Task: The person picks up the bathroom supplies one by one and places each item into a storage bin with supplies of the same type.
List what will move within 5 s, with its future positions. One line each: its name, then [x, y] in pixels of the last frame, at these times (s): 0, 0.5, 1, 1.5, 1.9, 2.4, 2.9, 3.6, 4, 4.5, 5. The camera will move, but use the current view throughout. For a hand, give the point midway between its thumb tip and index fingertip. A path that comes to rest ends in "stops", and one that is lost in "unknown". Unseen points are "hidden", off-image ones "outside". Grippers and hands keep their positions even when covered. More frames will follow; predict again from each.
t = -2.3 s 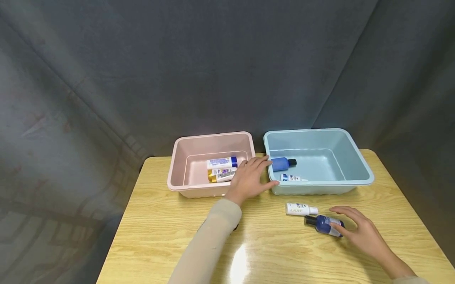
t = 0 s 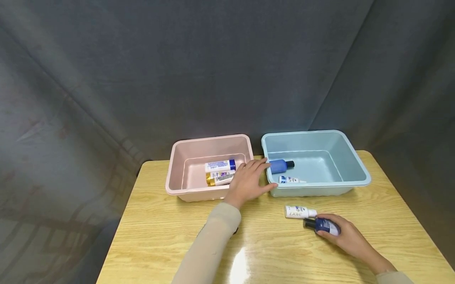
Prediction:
dark blue bottle with black cap: [323, 226] [324, 226] [326, 227] [329, 227] [330, 225] [331, 225] [334, 223] [336, 221] [337, 218] [337, 214] [335, 211]
right hand: [320, 226] [320, 227] [322, 228] [326, 228] [327, 227] [328, 227] [330, 225] [333, 222] [334, 221] [335, 217] [332, 214]

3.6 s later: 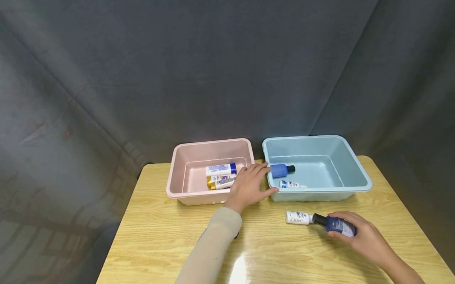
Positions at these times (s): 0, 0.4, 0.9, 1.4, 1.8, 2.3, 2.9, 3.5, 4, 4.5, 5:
dark blue bottle with black cap: [337, 226] [338, 223] [338, 219] [336, 215] [333, 211] [329, 202] [330, 187] [328, 179] [322, 175] [319, 170] [315, 167]
right hand: [334, 227] [335, 226] [335, 221] [333, 218] [330, 215] [326, 205] [325, 191] [326, 183] [320, 179] [317, 172] [315, 168]

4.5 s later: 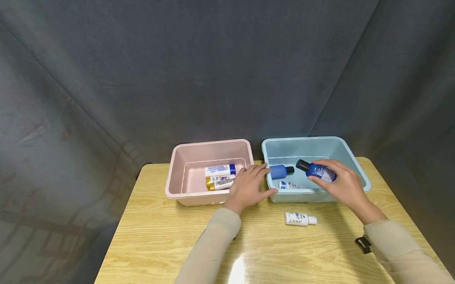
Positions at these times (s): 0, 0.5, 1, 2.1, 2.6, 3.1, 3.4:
right hand: [317, 174] [314, 169] [314, 166] [313, 163] [312, 164] stops

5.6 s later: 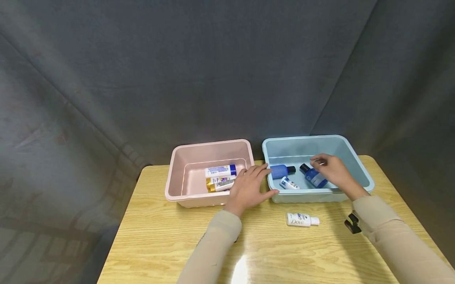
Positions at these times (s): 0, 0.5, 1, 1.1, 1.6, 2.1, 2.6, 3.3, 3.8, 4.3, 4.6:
right hand: [316, 162] [322, 168] [323, 200] [321, 206] [315, 220] [310, 222] [302, 222] [299, 223] [299, 223] [303, 223] [306, 225]

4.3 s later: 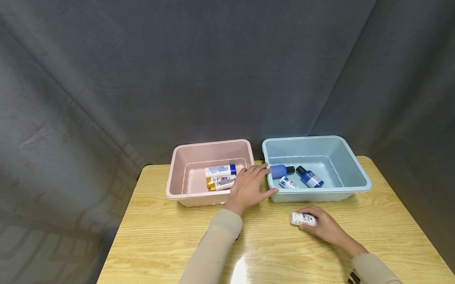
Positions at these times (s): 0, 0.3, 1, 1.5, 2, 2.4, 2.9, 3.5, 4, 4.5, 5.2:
small white Dove bottle: [304, 219] [306, 221] [314, 220] [314, 218] [317, 217] [320, 216] [323, 212] [329, 204] [333, 195] [336, 187] [332, 171]
right hand: [302, 222] [304, 223] [312, 222] [313, 219] [316, 219] [319, 218] [322, 214] [329, 204] [334, 195] [336, 187] [333, 173]

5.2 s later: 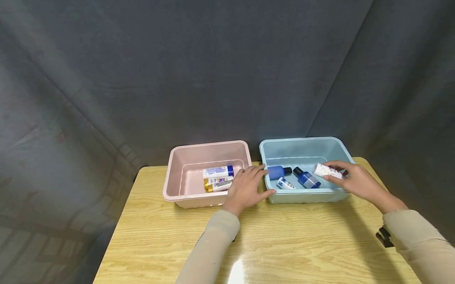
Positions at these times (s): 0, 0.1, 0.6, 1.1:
small white Dove bottle: [329, 172] [329, 171] [327, 168] [324, 161]
right hand: [329, 173] [329, 171] [327, 168] [325, 162]

